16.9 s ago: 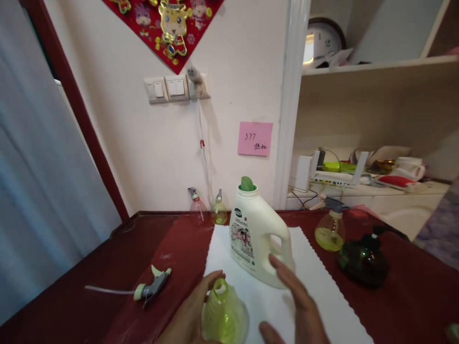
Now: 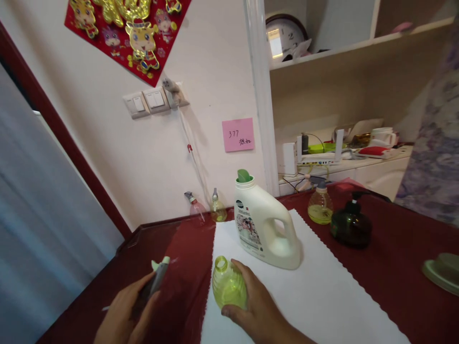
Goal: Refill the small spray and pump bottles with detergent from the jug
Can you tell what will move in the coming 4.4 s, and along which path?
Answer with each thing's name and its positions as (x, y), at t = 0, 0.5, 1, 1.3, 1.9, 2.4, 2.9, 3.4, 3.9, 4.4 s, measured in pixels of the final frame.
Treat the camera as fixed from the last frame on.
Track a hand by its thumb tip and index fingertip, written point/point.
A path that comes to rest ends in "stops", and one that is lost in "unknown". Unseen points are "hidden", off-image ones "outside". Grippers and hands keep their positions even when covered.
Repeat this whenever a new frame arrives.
translucent yellow-green ribbed bottle: (228, 286) (228, 284) (225, 283) (224, 284) (226, 285) (227, 285) (228, 286) (231, 287) (234, 290) (234, 297)
grey and pale green trigger spray head with tube: (153, 280) (169, 257) (189, 228) (216, 243) (215, 247) (216, 248) (221, 249) (219, 248) (217, 253) (212, 262)
right hand: (229, 312)/(232, 261) (228, 313)/(233, 261) (227, 315)/(232, 260) (227, 316)/(232, 259) (227, 316)/(231, 259) (228, 317)/(231, 260) (230, 317)/(229, 260) (234, 297)/(239, 255) (221, 256)/(217, 253) (221, 268)/(220, 268)

